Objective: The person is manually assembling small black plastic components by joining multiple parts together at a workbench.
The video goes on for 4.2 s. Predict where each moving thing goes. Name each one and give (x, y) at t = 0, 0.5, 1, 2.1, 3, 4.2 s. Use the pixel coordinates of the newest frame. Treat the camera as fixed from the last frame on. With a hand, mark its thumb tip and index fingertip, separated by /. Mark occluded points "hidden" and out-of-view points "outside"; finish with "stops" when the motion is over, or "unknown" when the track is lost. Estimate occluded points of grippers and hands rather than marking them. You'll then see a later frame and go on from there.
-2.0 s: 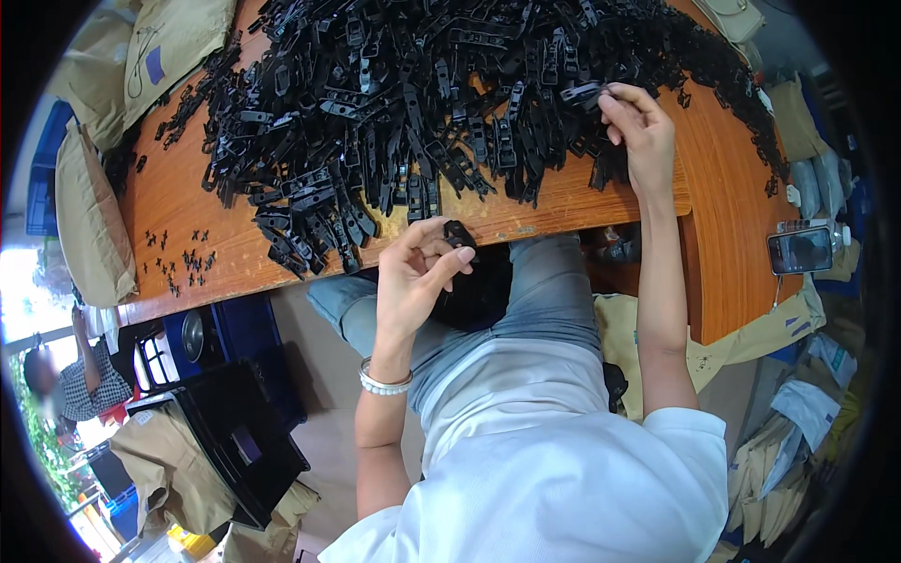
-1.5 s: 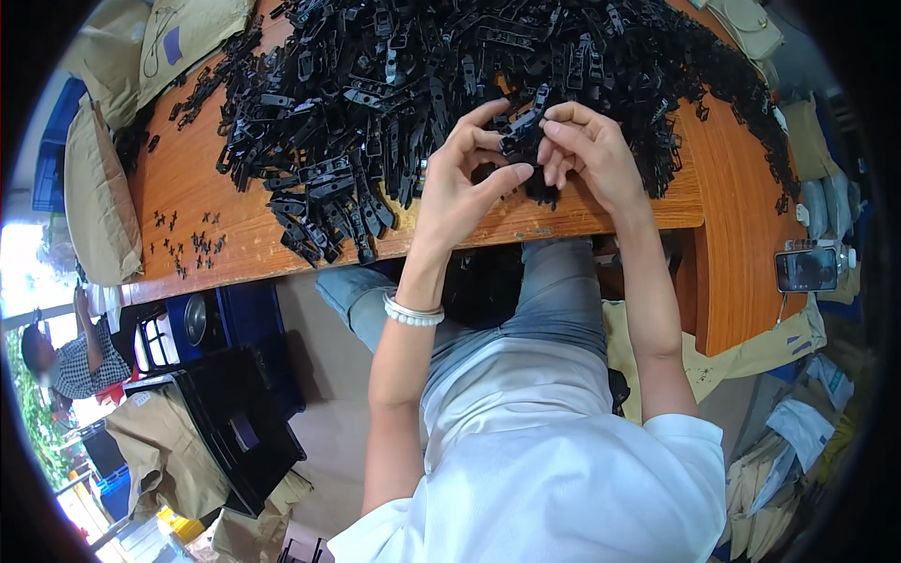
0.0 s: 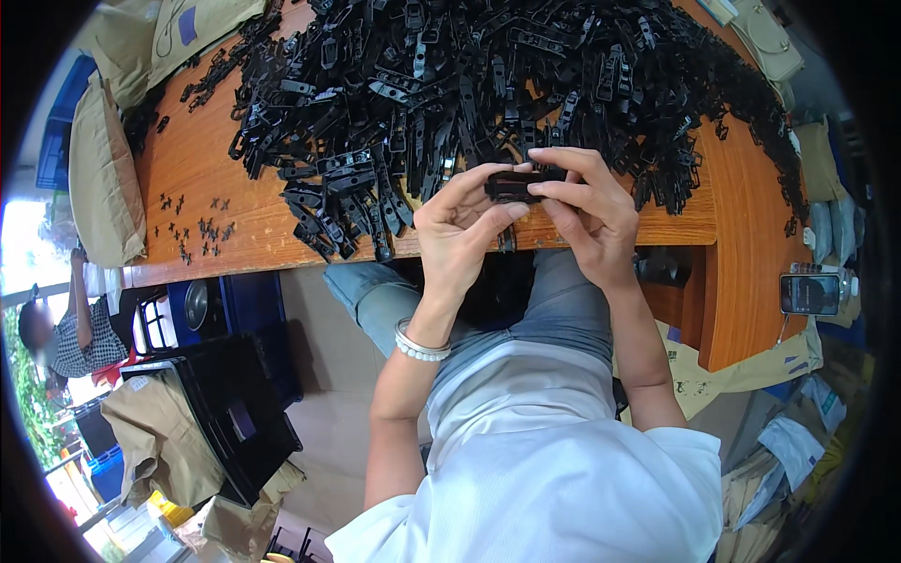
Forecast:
black plastic lever piece: (510, 186) (549, 193) (574, 180) hidden hidden hidden
long black plastic base plate: hidden hidden hidden (497, 211) (560, 233) (531, 251)
left hand: (517, 207)/(504, 160) (504, 198)/(504, 175) (426, 100)/(423, 98) (521, 221)/(516, 220) (498, 7)/(488, 5) (526, 267)/(523, 223)
right hand: (547, 202)/(538, 188) (559, 222)/(563, 203) (589, 196)/(585, 185) (534, 214)/(528, 192) (591, 233)/(584, 219) (560, 255)/(560, 227)

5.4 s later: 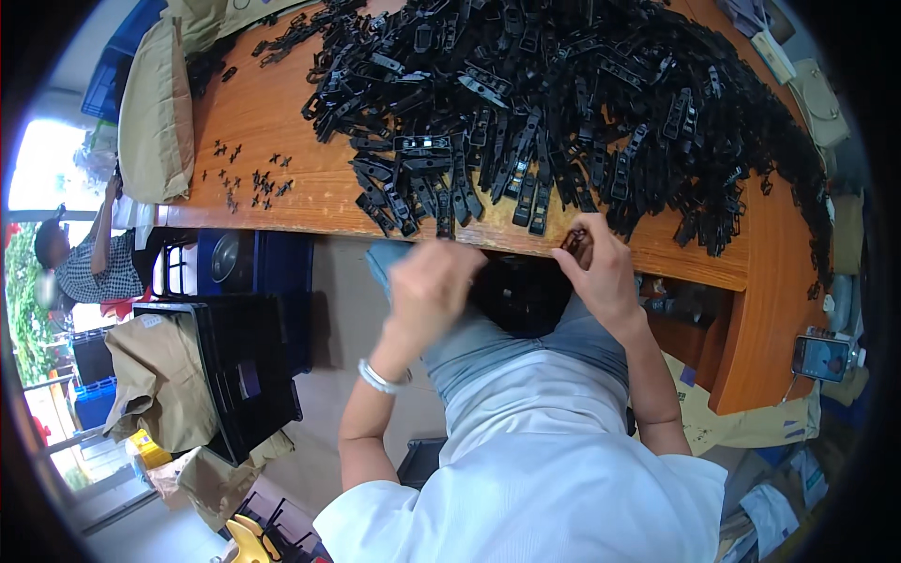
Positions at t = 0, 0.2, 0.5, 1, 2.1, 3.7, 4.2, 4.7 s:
small black plastic frame: (574, 243) (567, 246) (583, 238) (585, 229) (594, 254) hidden hidden hidden
black plastic lever piece: hidden hidden hidden (372, 145) (583, 249) hidden hidden hidden
long black plastic base plate: hidden hidden hidden hidden hidden (564, 265) (549, 257) (549, 254)
left hand: (474, 258)/(468, 248) (369, 135)/(369, 129) (361, 127)/(362, 118) (386, 137)/(383, 121) (554, 252)/(554, 235) (477, 184)/(486, 167) (493, 173)/(494, 163) (470, 109)/(474, 103)
right hand: (559, 250)/(573, 225) (561, 254)/(571, 242) (587, 244)/(583, 236) (598, 234)/(587, 227) (598, 272)/(600, 258) (594, 263)/(588, 249) (573, 259)/(568, 246) (572, 255)/(569, 242)

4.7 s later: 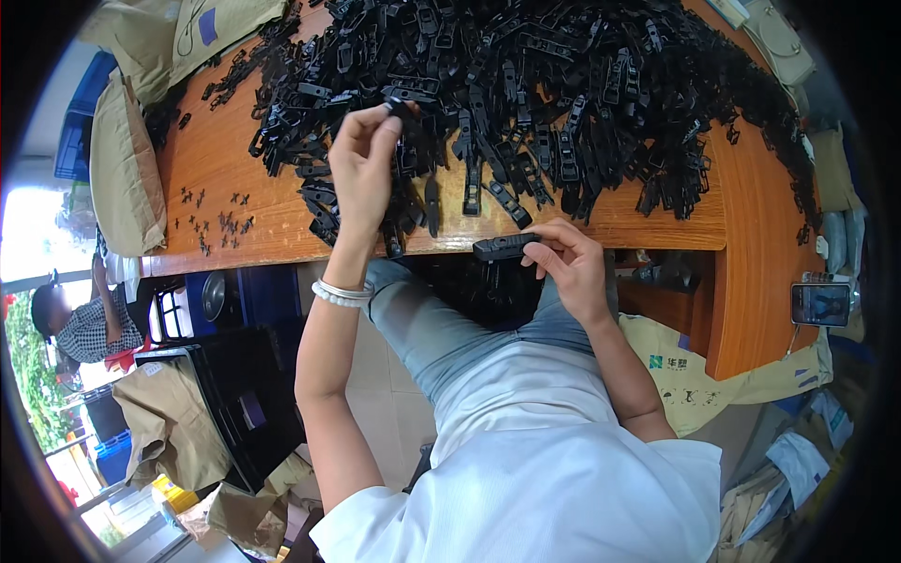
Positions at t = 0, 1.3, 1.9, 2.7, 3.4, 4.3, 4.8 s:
long black plastic base plate: (505, 248) (490, 276) hidden hidden hidden hidden hidden
black plastic cover piece: (403, 115) (483, 268) hidden hidden hidden hidden hidden
black plastic lever piece: hidden hidden hidden (285, 92) (497, 216) (590, 244) (533, 234)
small black plastic frame: hidden hidden hidden hidden (643, 233) (600, 251) (544, 233)
left hand: (397, 120)/(401, 114) (493, 286)/(495, 248) (299, 141)/(302, 134) (297, 95)/(293, 92) (501, 234)/(501, 197) (480, 211)/(473, 211) (484, 222)/(492, 218)
right hand: (529, 245)/(525, 232) (525, 274)/(514, 248) (530, 288)/(515, 281) (585, 258)/(581, 253) (642, 241)/(659, 201) (597, 265)/(597, 247) (554, 242)/(553, 237)

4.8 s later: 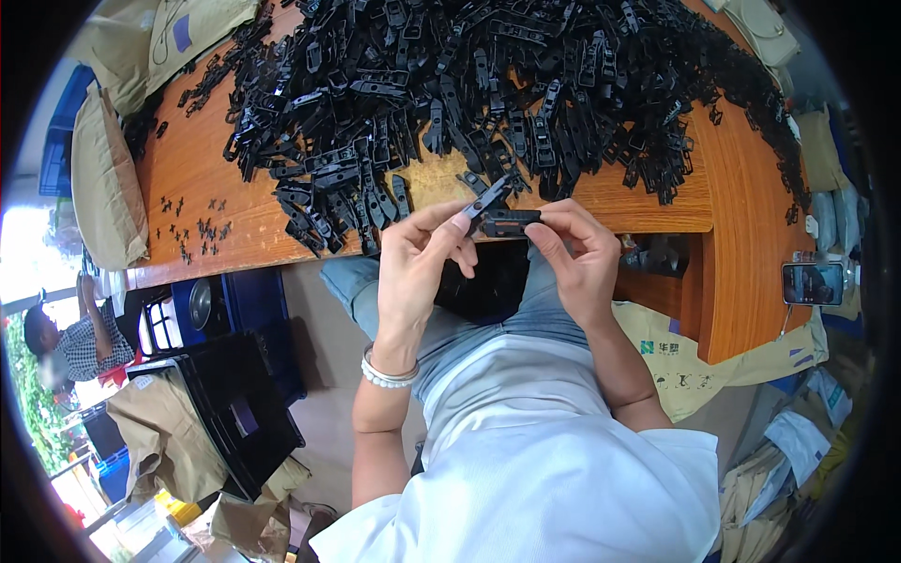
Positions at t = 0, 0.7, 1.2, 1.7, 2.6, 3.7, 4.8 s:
long black plastic base plate: (487, 197) (487, 231) (492, 231) (516, 228) (508, 242) (516, 223) hidden
left hand: (457, 213)/(467, 208) (457, 210)/(472, 249) (481, 216)/(499, 244) (506, 218)/(510, 228) (475, 8)/(476, 2) (471, 172)/(485, 163) (294, 161)/(292, 156)
right hand: (532, 229)/(531, 225) (535, 229)/(531, 231) (523, 238)/(528, 241) (539, 230)/(530, 215) (533, 238)/(527, 227) (544, 231)/(544, 211) (509, 272)/(494, 255)

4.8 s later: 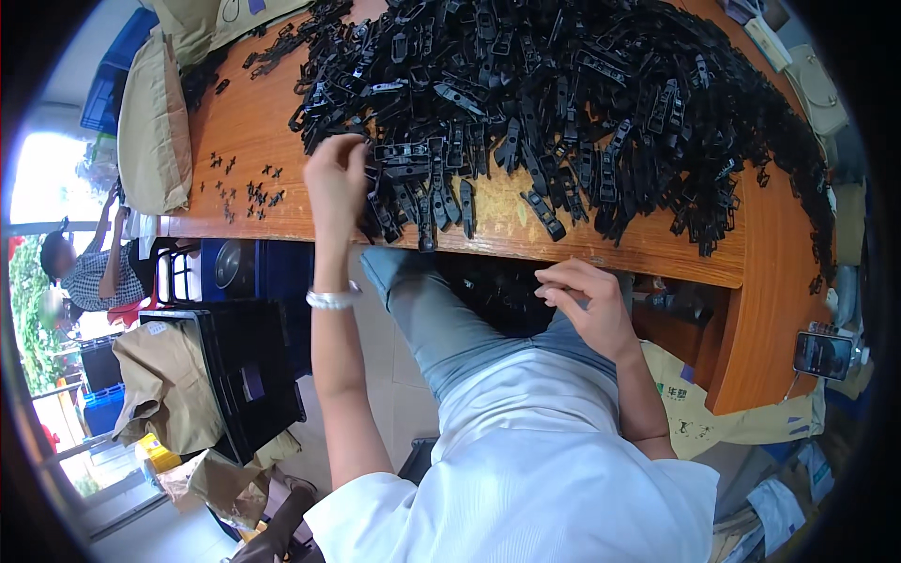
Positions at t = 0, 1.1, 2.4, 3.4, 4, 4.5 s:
black plastic lever piece: hidden (558, 236) (586, 281) (584, 261) (584, 260) hidden
small black plastic frame: hidden (683, 233) (599, 274) hidden hidden hidden
long black plastic base plate: (543, 215) (543, 215) (543, 215) (565, 257) (576, 254) (567, 258)
left hand: (364, 144)/(363, 139) (544, 241)/(559, 214) (572, 250)/(586, 245) (549, 225)/(566, 225) (550, 224)/(583, 240) (587, 269)/(584, 262)
right hand: (552, 293)/(541, 274) (685, 245)/(690, 236) (595, 306)/(607, 288) (601, 277)/(599, 270) (606, 269)/(606, 269) (595, 276)/(598, 268)

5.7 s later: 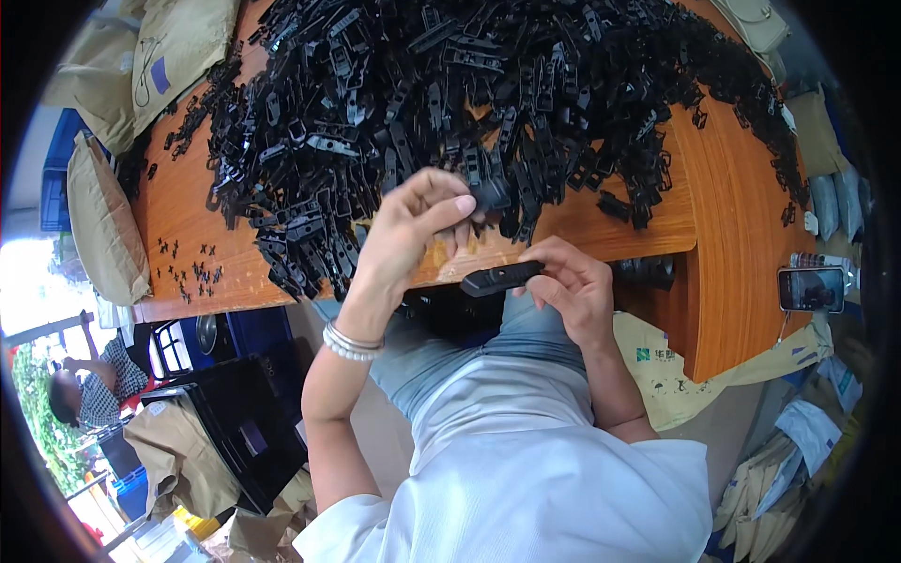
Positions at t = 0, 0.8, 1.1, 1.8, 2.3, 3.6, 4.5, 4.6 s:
long black plastic base plate: (501, 279) (470, 296) (455, 308) hidden hidden hidden hidden hidden
black plastic cover piece: (487, 196) (463, 287) (452, 298) hidden hidden hidden hidden hidden
black plastic lever piece: hidden hidden hidden hidden (245, 169) (494, 272) (529, 236) (528, 242)
small black plastic frame: (614, 207) (614, 207) (614, 207) (614, 207) (611, 205) (506, 273) (541, 235) (541, 241)
left hand: (464, 195)/(462, 192) (467, 315)/(465, 273) (449, 317)/(451, 284) (281, 168)/(275, 163) (262, 167)/(240, 153) (502, 287)/(497, 248) (475, 218)/(486, 213) (474, 219)/(491, 217)
right hand: (532, 278)/(522, 256) (487, 306)/(484, 260) (481, 309)/(471, 280) (500, 309)/(491, 299) (624, 205)/(628, 190) (520, 296)/(525, 278) (555, 238)/(550, 230) (548, 245)/(547, 236)

